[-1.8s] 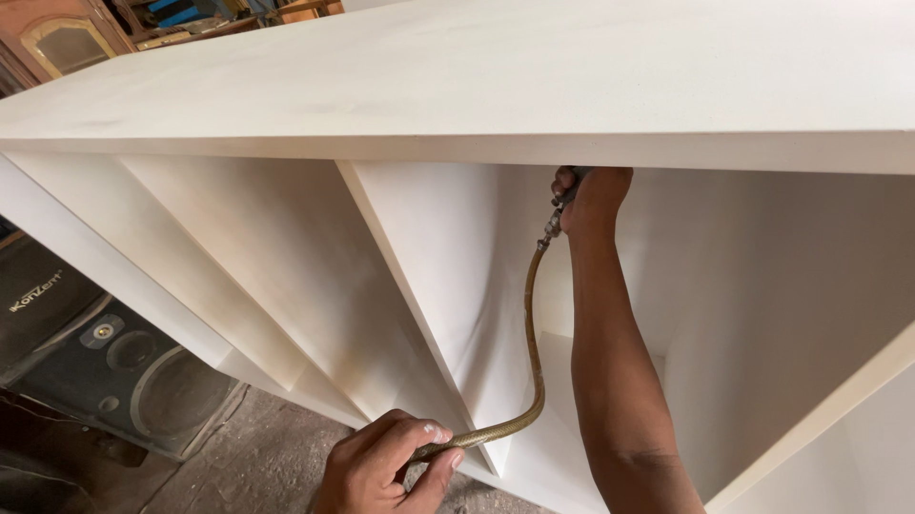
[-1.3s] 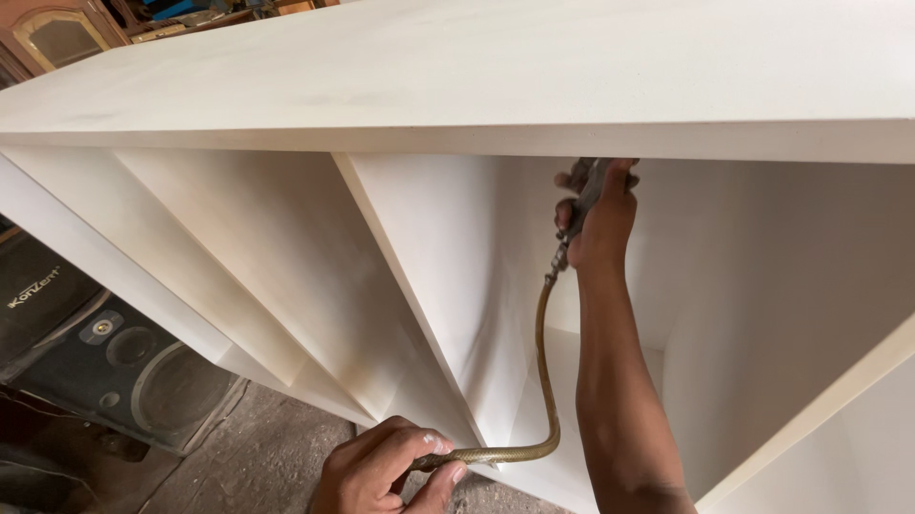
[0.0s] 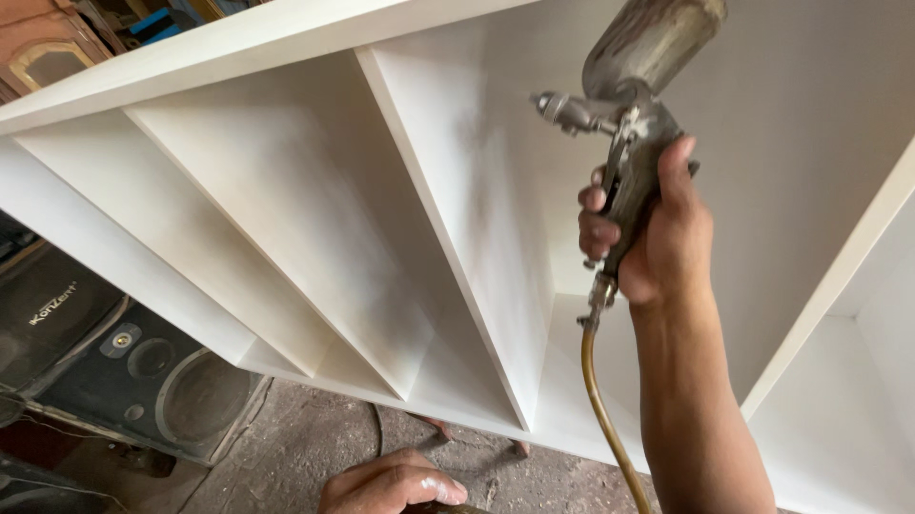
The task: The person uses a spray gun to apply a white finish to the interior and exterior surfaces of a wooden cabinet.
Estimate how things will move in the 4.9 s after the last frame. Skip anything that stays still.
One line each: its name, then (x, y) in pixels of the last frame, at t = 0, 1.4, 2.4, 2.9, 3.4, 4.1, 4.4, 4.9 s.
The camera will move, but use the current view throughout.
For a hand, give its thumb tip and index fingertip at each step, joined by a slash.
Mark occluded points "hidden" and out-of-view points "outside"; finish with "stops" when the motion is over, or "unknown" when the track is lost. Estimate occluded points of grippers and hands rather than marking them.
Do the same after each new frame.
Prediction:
metal spray gun with paint cup: (639, 131) (595, 48) (624, 65) (604, 165) (634, 141) (631, 179) (639, 91) (628, 71)
long yellow and black air hose: (608, 428) (592, 369) (604, 376) (610, 380) (662, 405) (617, 410) (606, 406) (586, 366)
left hand: (458, 496)/(447, 484) (474, 415)/(450, 405) (480, 425)/(465, 416) (490, 428)/(478, 427) (532, 457)/(516, 443) (520, 455)/(504, 439) (499, 442)/(479, 432) (486, 415)/(471, 404)
right hand: (699, 136)/(605, 175) (638, 50)/(569, 90) (672, 85)/(593, 122) (610, 195)/(579, 225) (667, 221)/(636, 194) (667, 230)/(617, 203) (693, 108)/(614, 141) (667, 78)/(607, 114)

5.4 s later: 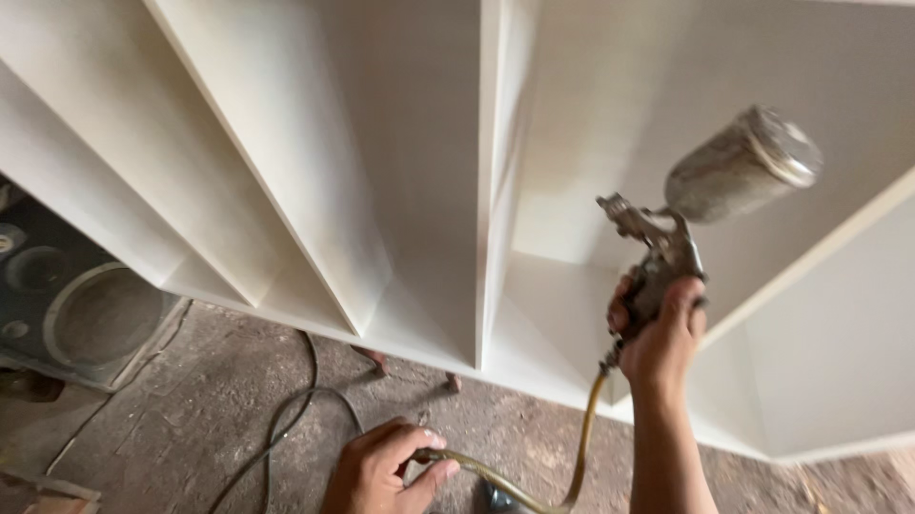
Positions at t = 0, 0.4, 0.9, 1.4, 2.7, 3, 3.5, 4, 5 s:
metal spray gun with paint cup: (675, 240) (593, 279) (669, 141) (593, 218) outside outside outside outside outside
long yellow and black air hose: (578, 478) (550, 482) (583, 394) (584, 412) outside outside outside outside outside
left hand: (447, 467)/(439, 447) (444, 464)/(432, 445) (502, 435)/(492, 425) (531, 447)/(522, 447) outside outside outside outside outside
right hand: (705, 279)/(649, 268) (601, 291)/(578, 315) (693, 162)/(643, 171) (603, 223)/(583, 245) outside outside outside outside unknown

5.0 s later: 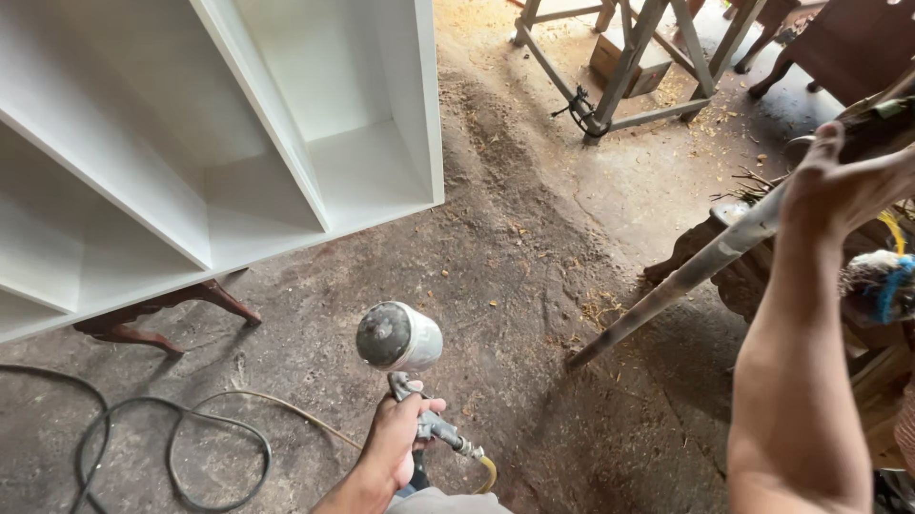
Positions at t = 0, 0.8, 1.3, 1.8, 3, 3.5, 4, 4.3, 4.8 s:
metal spray gun with paint cup: (405, 378) (413, 333) (417, 319) (405, 334) (260, 502) outside outside outside outside
long yellow and black air hose: (293, 410) (314, 336) (315, 347) (305, 367) outside outside outside outside outside
left hand: (418, 390)/(430, 395) (429, 347)/(422, 332) (432, 329)/(429, 331) (426, 342)/(422, 340) outside/(276, 499) outside outside outside outside

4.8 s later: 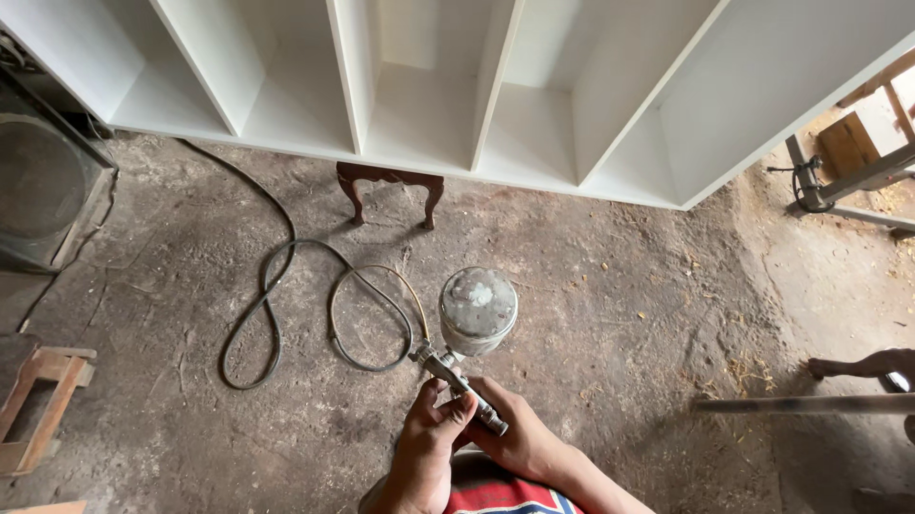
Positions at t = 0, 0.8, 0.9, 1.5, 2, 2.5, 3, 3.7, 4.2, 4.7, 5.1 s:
long yellow and black air hose: (405, 284) (412, 282) (415, 282) (417, 282) (419, 277) (395, 287) (373, 304) (370, 314) stops

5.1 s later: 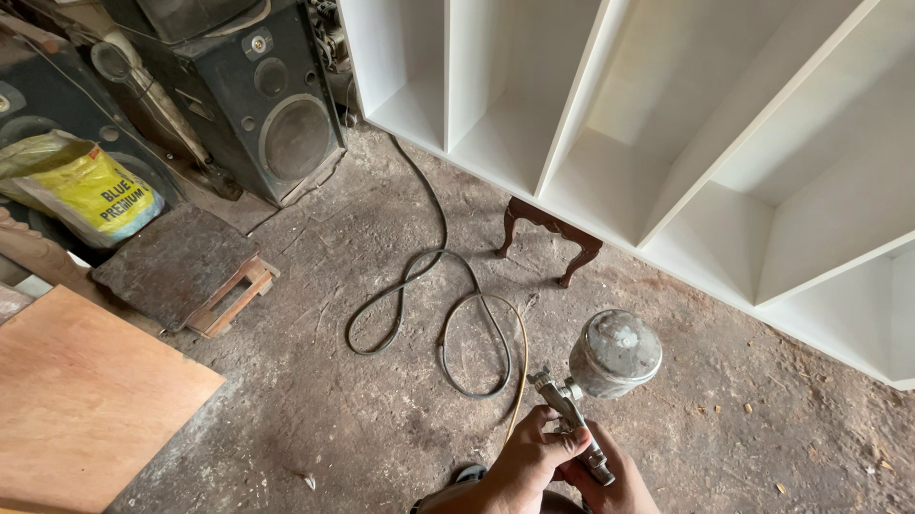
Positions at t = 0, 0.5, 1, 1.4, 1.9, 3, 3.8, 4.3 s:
metal spray gun with paint cup: (573, 394) (575, 390) (575, 390) (575, 385) (574, 388) (567, 356) (404, 291) (346, 236)
long yellow and black air hose: (522, 326) (522, 325) (521, 325) (520, 321) (521, 324) (524, 290) (467, 268) (435, 228)
left hand: (580, 431)/(575, 420) (584, 429)/(580, 418) (582, 430)/(579, 417) (582, 427)/(578, 416) (582, 427)/(580, 415) (593, 385)/(577, 376) (410, 309)/(419, 312) (347, 252)/(359, 256)
right hand: (566, 464)/(576, 418) (567, 461)/(577, 416) (564, 461)/(568, 411) (565, 456)/(576, 409) (564, 459)/(571, 413) (572, 429)/(563, 379) (412, 339)/(408, 308) (356, 281)/(349, 255)

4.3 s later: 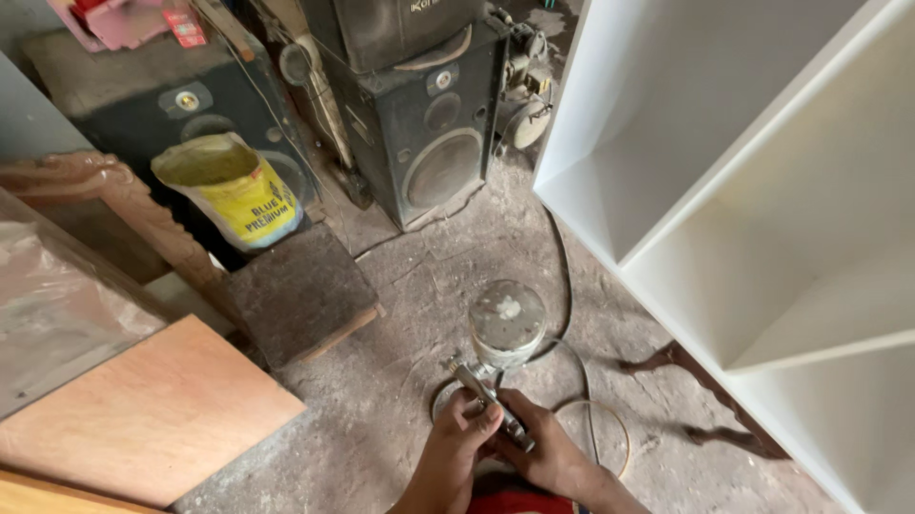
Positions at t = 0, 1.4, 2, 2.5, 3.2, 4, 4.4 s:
metal spray gun with paint cup: (489, 376) (554, 287) (555, 290) (552, 284) (543, 287) stops
long yellow and black air hose: (608, 411) (604, 316) (568, 318) stops
left hand: (491, 409)/(495, 399) (541, 281)/(544, 292) (536, 278)/(540, 298) (533, 276)/(539, 291) (524, 282)/(530, 295) (524, 287)/(528, 301) (520, 282)/(530, 293)
right hand: (490, 445)/(486, 399) (515, 334)/(546, 318) (510, 335)/(545, 322) (510, 331)/(546, 317) (499, 333)/(535, 318) stops

